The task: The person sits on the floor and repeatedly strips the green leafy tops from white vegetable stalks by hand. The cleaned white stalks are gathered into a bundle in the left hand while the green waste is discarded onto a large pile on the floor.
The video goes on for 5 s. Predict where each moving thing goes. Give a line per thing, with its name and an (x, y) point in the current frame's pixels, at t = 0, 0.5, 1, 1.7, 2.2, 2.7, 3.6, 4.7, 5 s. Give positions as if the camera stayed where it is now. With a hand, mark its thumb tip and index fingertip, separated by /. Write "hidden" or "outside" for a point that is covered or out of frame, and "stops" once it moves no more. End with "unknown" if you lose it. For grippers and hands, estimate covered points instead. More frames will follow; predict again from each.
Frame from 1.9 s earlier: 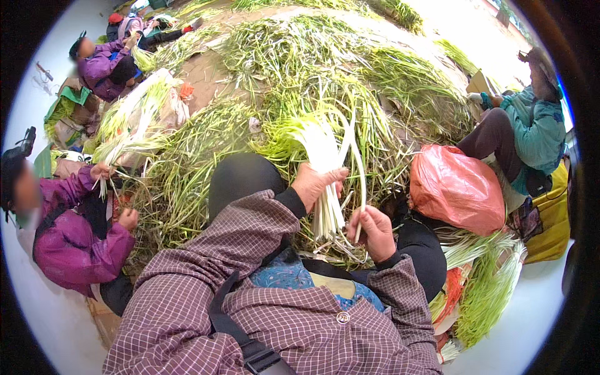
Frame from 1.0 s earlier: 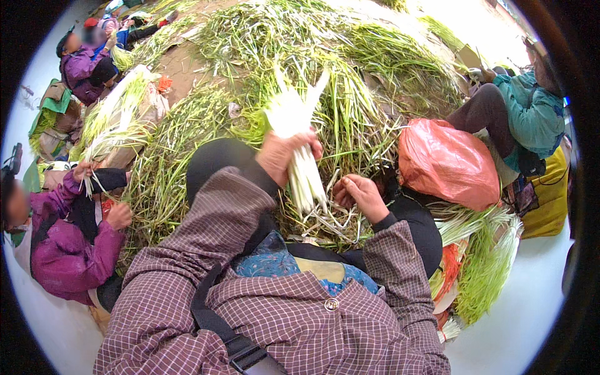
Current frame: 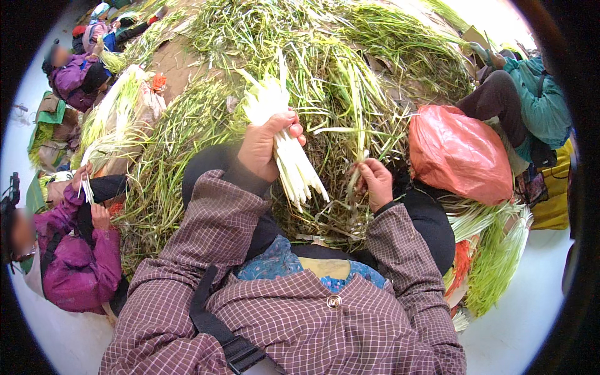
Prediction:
bundle of white stalks: (283, 142) (288, 147) (302, 156) (290, 146) (256, 128) (268, 143) (253, 131) (267, 126) (273, 131)
leafy vegetable stalk: (360, 141) (344, 143) (333, 154) (318, 167) (310, 153) (304, 158) (304, 144) hidden hidden
left hand: (290, 111)/(292, 114) (303, 127)/(302, 123) (324, 153)/(321, 149) (311, 142)/(305, 134) (267, 101)/(273, 101) (284, 116)/(290, 117) (253, 105)/(269, 103) (273, 103)/(281, 102) (275, 107)/(285, 98)
right hand: (360, 166)/(356, 166) (347, 172)/(343, 172) (331, 187)/(331, 183) (334, 183)/(334, 189) (365, 211)/(371, 208) (318, 159)/(308, 145) (363, 208)/(365, 207) (323, 206)/(318, 214) (352, 161)/(342, 173)

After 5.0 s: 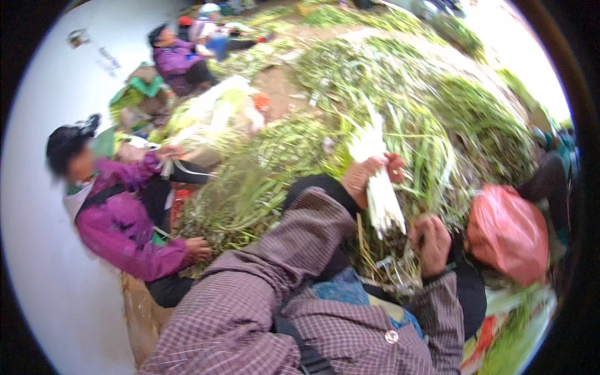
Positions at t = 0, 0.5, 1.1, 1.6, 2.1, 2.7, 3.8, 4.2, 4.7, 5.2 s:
bundle of white stalks: (377, 178) (385, 194) (376, 185) (377, 185) (379, 187) (387, 199) (391, 206) (381, 192) (374, 186) (358, 167)
leafy vegetable stalk: hidden hidden (412, 217) (419, 212) (423, 209) (404, 196) (410, 202) (396, 212) (389, 204) (381, 202)
left hand: (384, 160)/(392, 155) (397, 183)/(403, 179) (381, 162)/(385, 155) (385, 164)/(387, 157) (390, 170)/(391, 164) (404, 195)/(402, 190) (407, 210)/(406, 204) (397, 176)/(397, 177) (391, 167)/(392, 165) (369, 146)/(373, 144)
right hand: (428, 219)/(418, 227) (409, 221)/(403, 218) (405, 241)/(408, 238) (415, 233)/(413, 231) (419, 228)/(421, 218) (397, 241)/(396, 232) (419, 213)/(415, 208) (428, 229)/(428, 228) (396, 239)/(398, 237) (398, 260)/(401, 258)

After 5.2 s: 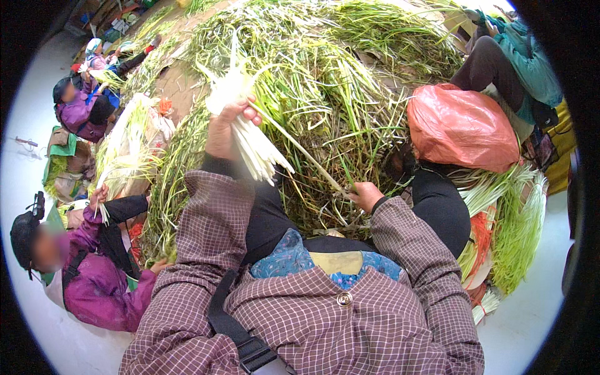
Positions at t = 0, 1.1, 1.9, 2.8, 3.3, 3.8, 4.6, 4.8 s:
bundle of white stalks: (243, 127) (253, 124) (281, 135) (265, 131) (255, 121) (264, 125) (276, 128) (280, 131)
leafy vegetable stalk: (298, 147) (298, 137) (335, 102) hidden hidden hidden hidden hidden
leafy vegetable stalk: hidden hidden hidden hidden (358, 128) (345, 129) (350, 131) (343, 138)
left hand: (242, 100)/(250, 96) (247, 94)/(260, 94) (285, 119)/(293, 102) (260, 107)/(265, 95) (259, 106)/(259, 92) (262, 97)/(269, 91) (279, 107)/(283, 98) (285, 109)/(288, 102)
right hand: (349, 196)/(352, 193) (344, 178)/(328, 166) (342, 119)/(333, 132) (366, 227)/(371, 225) (356, 147)/(364, 143) (350, 152)/(353, 156) (360, 179)/(371, 177) (353, 178)/(364, 174)

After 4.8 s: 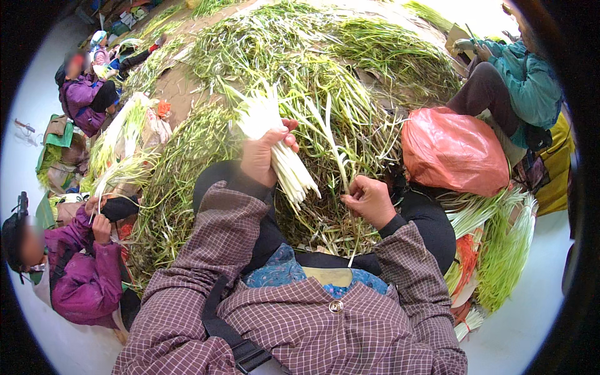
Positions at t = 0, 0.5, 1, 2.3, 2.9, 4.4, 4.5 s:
bundle of white stalks: (277, 150) (275, 159) (293, 163) (315, 154) (315, 154) (239, 139) (238, 137)
leafy vegetable stalk: (337, 159) (333, 160) (321, 166) (336, 139) (338, 144) (294, 158) (296, 159)
left hand: (285, 129)/(288, 121) (274, 135)/(274, 133) (301, 147)/(305, 146) (340, 169)/(337, 160) (341, 170)/(337, 157) (246, 111)/(254, 112) (241, 109)/(249, 110)
right hand: (345, 199)/(356, 196) (333, 202)/(345, 200) (329, 210)/(336, 203) (339, 145)/(348, 154) (348, 149)/(349, 154) (349, 210)/(351, 213) (354, 212)/(356, 215)

